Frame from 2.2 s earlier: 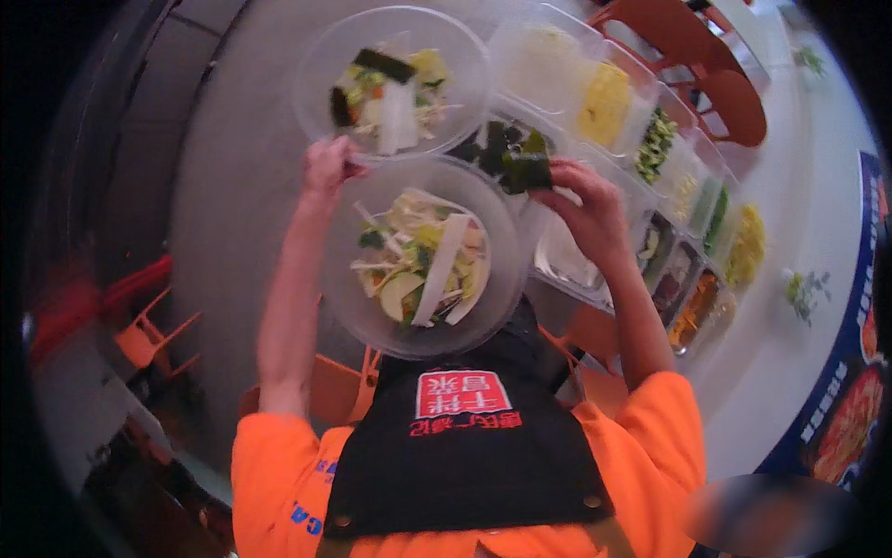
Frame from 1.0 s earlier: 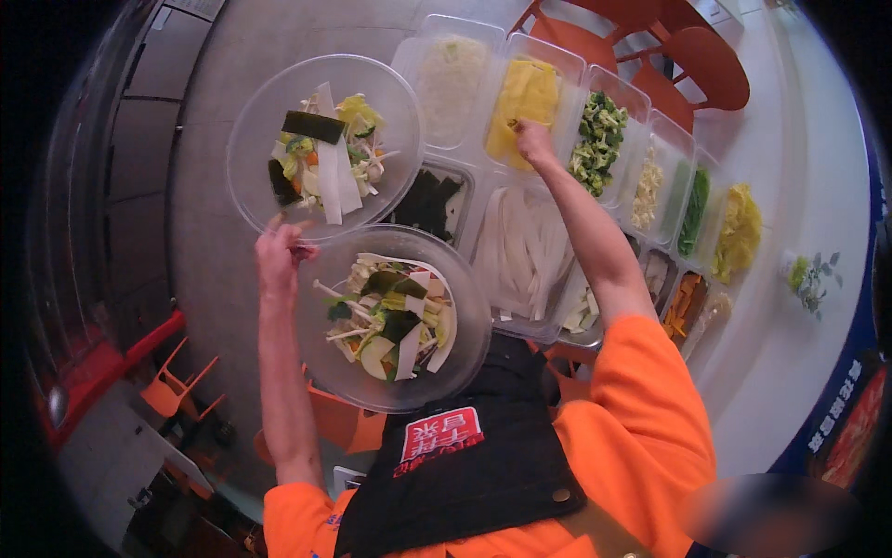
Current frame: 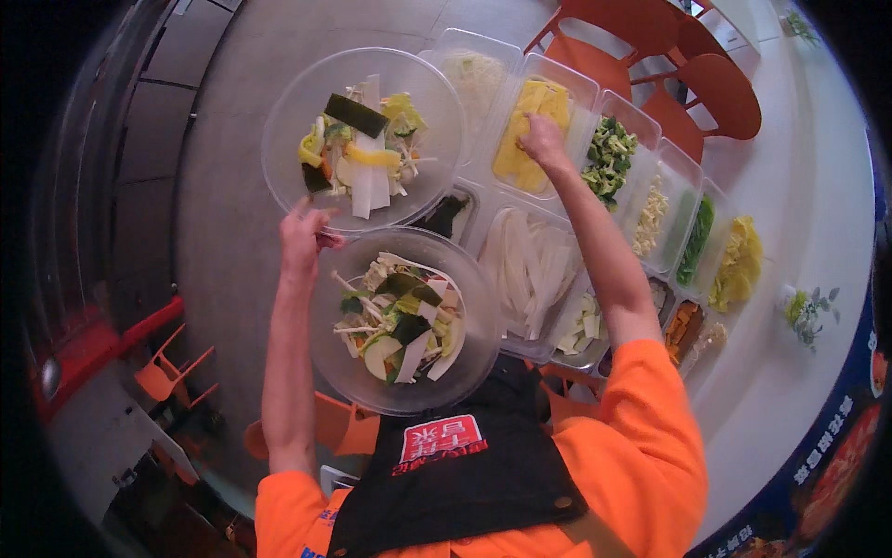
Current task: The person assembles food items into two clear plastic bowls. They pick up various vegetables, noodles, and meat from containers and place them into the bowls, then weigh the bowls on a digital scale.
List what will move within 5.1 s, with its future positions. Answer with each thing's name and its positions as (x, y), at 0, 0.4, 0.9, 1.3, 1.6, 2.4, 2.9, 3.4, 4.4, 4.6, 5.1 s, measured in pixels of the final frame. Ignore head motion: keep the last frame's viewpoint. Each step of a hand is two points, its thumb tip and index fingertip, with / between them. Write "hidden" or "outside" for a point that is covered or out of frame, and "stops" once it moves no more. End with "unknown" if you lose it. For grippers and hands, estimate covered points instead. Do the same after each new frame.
clear plastic bowl of vegetables: (364, 141) (350, 151) (360, 144) (358, 152) (355, 156) (340, 154) (350, 148) (345, 158) (337, 153) (344, 147) (339, 159)
yellow vegetable strips: (523, 141) (530, 150) (539, 134) (360, 296) stops
white konjac noodle knot: hidden hidden hidden hidden (481, 119) (481, 109) (364, 98) (325, 177) stops
white konjac noodle knot: hidden hidden hidden hidden hidden hidden hidden (466, 147) (422, 221) (388, 299) (403, 314)
left hand: (320, 213)/(310, 196) (311, 223)/(301, 213) (314, 213)/(316, 205) (318, 220)/(310, 210) (318, 225)/(310, 214) (307, 225)/(299, 214) (315, 214)/(307, 203) (314, 225)/(308, 215) (306, 221)/(309, 220) (310, 214)/(313, 213) (307, 227)/(298, 217)
right hand: (521, 132)/(524, 115) (535, 150)/(534, 151) (553, 134)/(548, 127) (449, 235)/(435, 216) (477, 137)/(480, 121) (477, 110)/(476, 110) (379, 112)/(370, 91) (472, 153)/(468, 148) (434, 216)/(411, 205) (403, 309)/(385, 305) (470, 87)/(463, 81)

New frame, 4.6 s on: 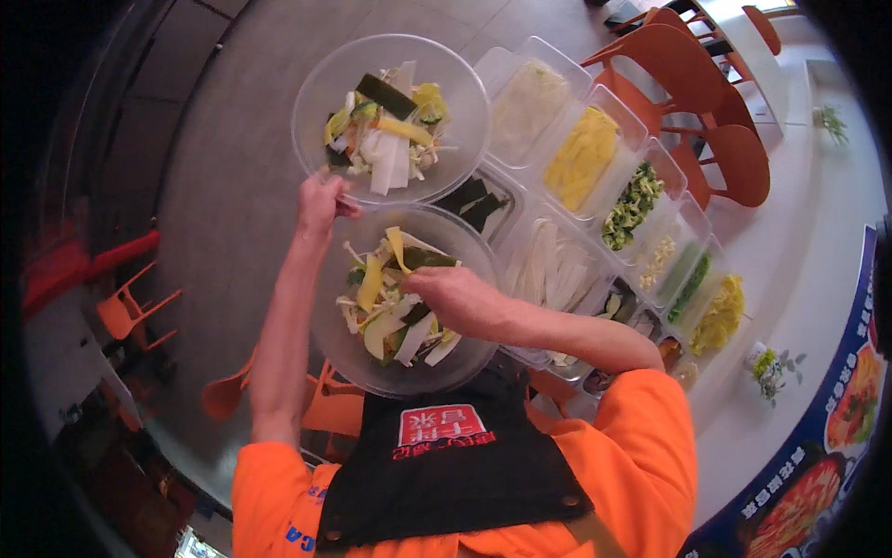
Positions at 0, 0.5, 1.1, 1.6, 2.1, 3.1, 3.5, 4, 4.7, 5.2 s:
clear plastic bowl of vegetables: (392, 120) (379, 130) (380, 131) (392, 127) (390, 133) (385, 137) (390, 160) (331, 206) (319, 367) (436, 399)
clear plastic bowl of vegetables: (407, 300) (408, 306) (410, 304) (405, 306) (404, 307) (408, 307) (412, 316) (408, 333) (410, 249) (411, 238)
white konjac noodle knot: (406, 286) (416, 304) (416, 304) (416, 304) (416, 304) (416, 304) hidden hidden hidden hidden
bunch of thin white vegetable strips: hidden (536, 73) (532, 87) (510, 60) (387, 150) (387, 150) (387, 150) (387, 150) hidden hidden
bunch of thin white vegetable strips: hidden hidden hidden hidden (519, 77) (541, 62) (408, 306) (414, 317) hidden hidden
left hand: (339, 181)/(343, 180) (332, 193)/(321, 179) (336, 196)/(323, 181) (342, 191)/(333, 173) (344, 196)/(330, 181) (348, 195)/(349, 193) (353, 198)/(357, 202) (319, 257)/(323, 259) (357, 406)/(352, 400) (483, 404)/(485, 396)
right hand: (425, 302)/(408, 295) (534, 95)/(527, 86) (542, 87)/(542, 85) (523, 47)/(519, 43) (525, 85)/(532, 71) (543, 74)/(536, 58) (440, 311)/(422, 286) (478, 320)/(466, 305) (471, 255)/(460, 245) (456, 217)/(449, 215)

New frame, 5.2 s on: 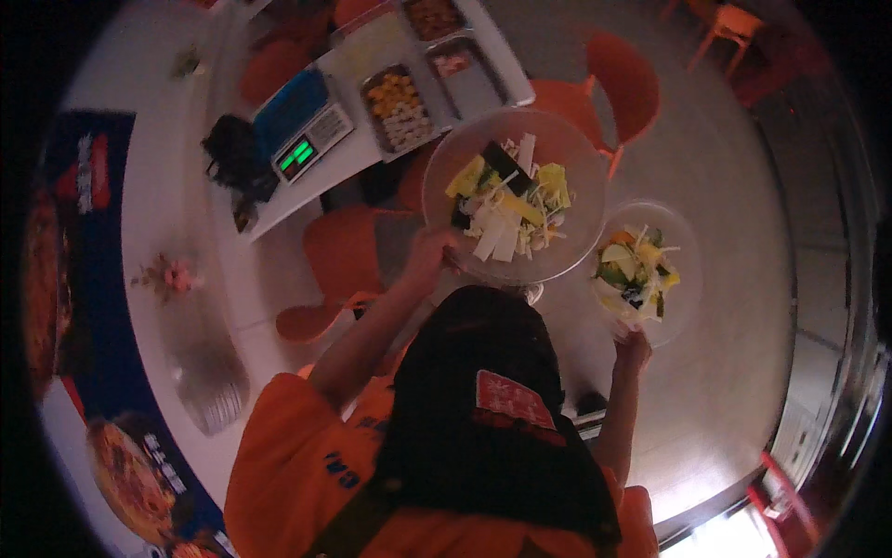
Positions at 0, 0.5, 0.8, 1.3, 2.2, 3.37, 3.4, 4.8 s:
clear plastic bowl of vegetables: (514, 197) (395, 120) (337, 94) (346, 81) (344, 74) (291, 127) (286, 137) (289, 164)
clear plastic bowl of vegetables: (641, 273) (684, 244) (655, 201) (559, 141) (505, 110) (398, 61) (389, 58) (333, 60)
left hand: (449, 237)/(457, 246) (376, 182)/(384, 183) (335, 130)/(341, 132) (347, 122)/(348, 128) (337, 158)/(350, 160) (290, 180)/(299, 177) (284, 193)/(294, 190) (302, 229)/(307, 223)
right hand: (633, 330)/(633, 321) (685, 306)/(679, 296) (672, 291)/(664, 278) (604, 233)/(598, 228) (562, 192)/(558, 187) (467, 105)/(470, 108) (457, 95)/(457, 100) (396, 72)/(401, 81)

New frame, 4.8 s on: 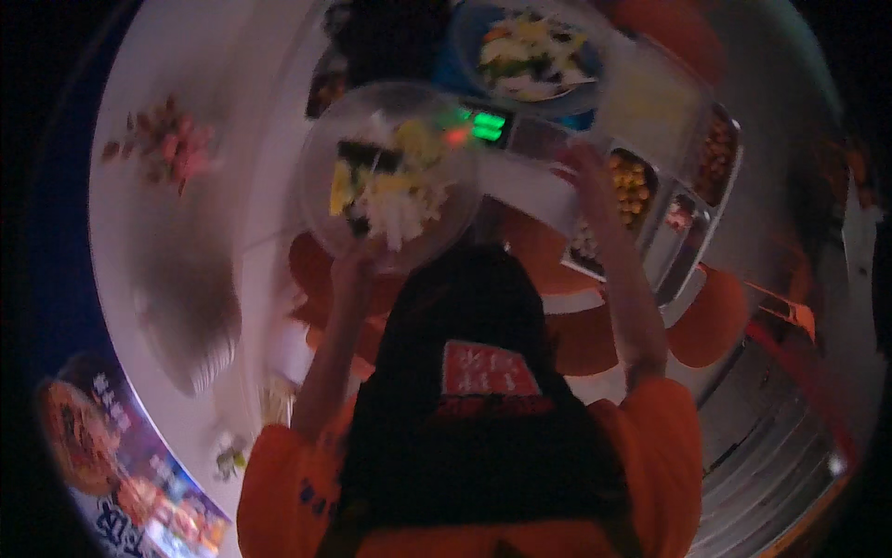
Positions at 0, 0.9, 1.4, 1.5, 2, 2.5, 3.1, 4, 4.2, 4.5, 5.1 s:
clear plastic bowl of vegetables: (390, 177) (430, 170) (446, 177) (449, 175) (434, 162) (387, 140) (298, 118) (587, 47) (634, 95) (652, 109) (647, 108)
clear plastic bowl of vegetables: (530, 53) (530, 53) (530, 53) (530, 53) (530, 53) (530, 53) (519, 50) (539, 229) (540, 237) (528, 235) (535, 250)
wide white noodles: (397, 219) hidden hidden hidden (413, 156) (648, 146) stops
pink sliced meat: hidden hidden hidden hidden hidden hidden hidden (688, 226) (688, 226) (688, 226) (668, 215)
left hand: (366, 248)/(373, 235) (384, 235)/(395, 220) (394, 241)/(409, 232) (393, 241)/(406, 229) (375, 237)/(380, 209) (342, 219)/(351, 197) (274, 203)/(284, 180) (493, 57)/(492, 55) (538, 89)/(537, 87) (559, 91)/(554, 96) (556, 104)/(559, 105)
right hand: (578, 147)/(570, 144) (461, 212)/(466, 177) (470, 182)/(496, 139) (450, 181)/(472, 139) (414, 257)/(408, 223) (561, 159)/(561, 147) (549, 101)/(532, 104) (552, 302)/(538, 286) (565, 312)/(550, 297) (612, 311)/(600, 294) (673, 210)/(677, 215)

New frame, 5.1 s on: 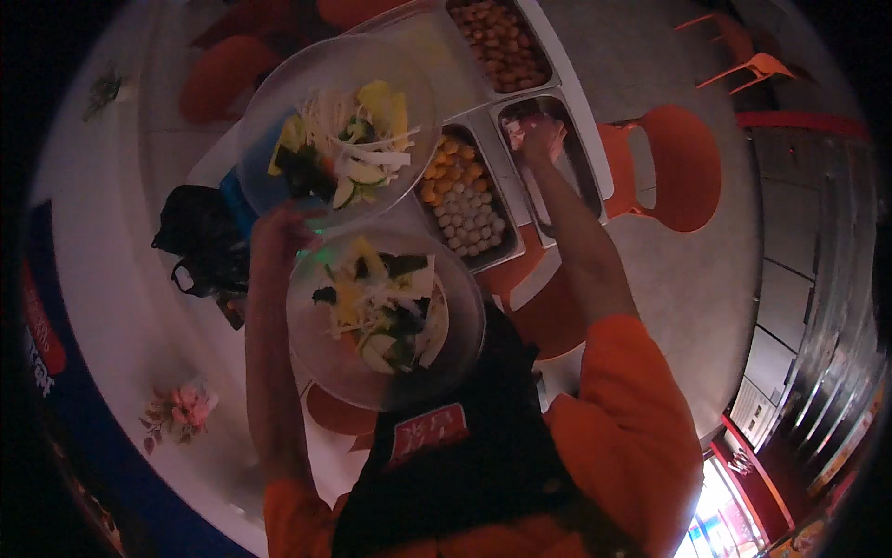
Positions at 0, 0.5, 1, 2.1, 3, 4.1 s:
clear plastic bowl of vegetables: (386, 318) (386, 318) (386, 315) (387, 311) (392, 304) (368, 309)
pink sliced meat: (525, 134) (521, 131) (512, 129) (305, 137) stops
pink sliced meat: hidden hidden hidden (521, 131) (508, 145) (366, 331)
left hand: (294, 214)/(304, 205) (292, 213)/(302, 203) (296, 220)/(305, 206) (298, 210)/(305, 198) (306, 204)/(305, 205) (313, 192)/(309, 191)
right hand: (531, 122)/(541, 121) (526, 124)/(539, 123) (514, 124)/(524, 117) (524, 125)/(541, 120) (525, 144)/(536, 141) (390, 299)/(400, 273)

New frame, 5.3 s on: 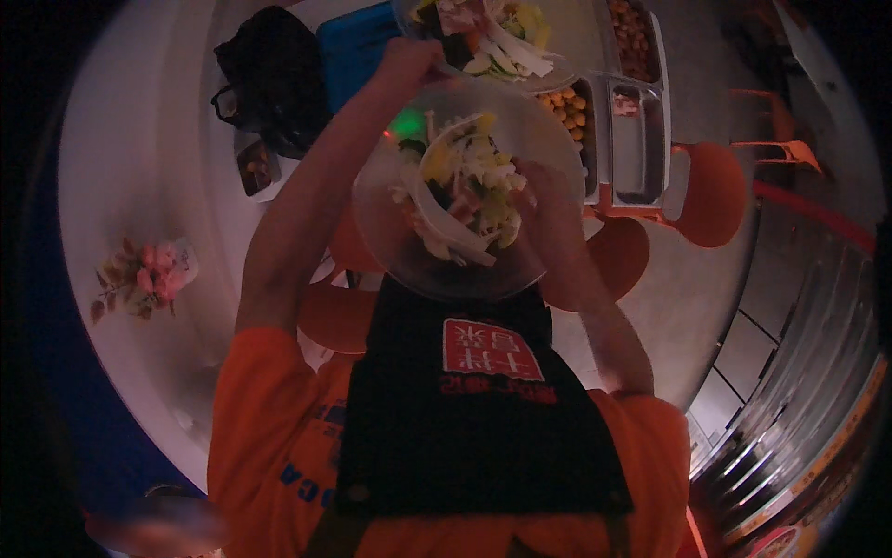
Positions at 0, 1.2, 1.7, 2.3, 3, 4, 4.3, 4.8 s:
clear plastic bowl of vegetables: (491, 25) (497, 23) (487, 18) (509, 13) (512, 13) (504, 12) stops
wide white noodles: (519, 52) (519, 52) (519, 52) (523, 46) hidden (501, 20) (505, 27) (505, 27)
left hand: (444, 66)/(437, 67) (442, 61)/(439, 60) (428, 54)/(429, 60) (443, 50)/(447, 58) (449, 48)/(452, 53) (442, 53)/(446, 59) stops
right hand: (511, 205)/(512, 170) (479, 232)/(476, 202) (535, 149)/(533, 130) (528, 16)/(538, 27) (475, 20)/(485, 3) (479, 50)/(482, 39) (518, 11)/(532, 12) (496, 11)/(502, 13)

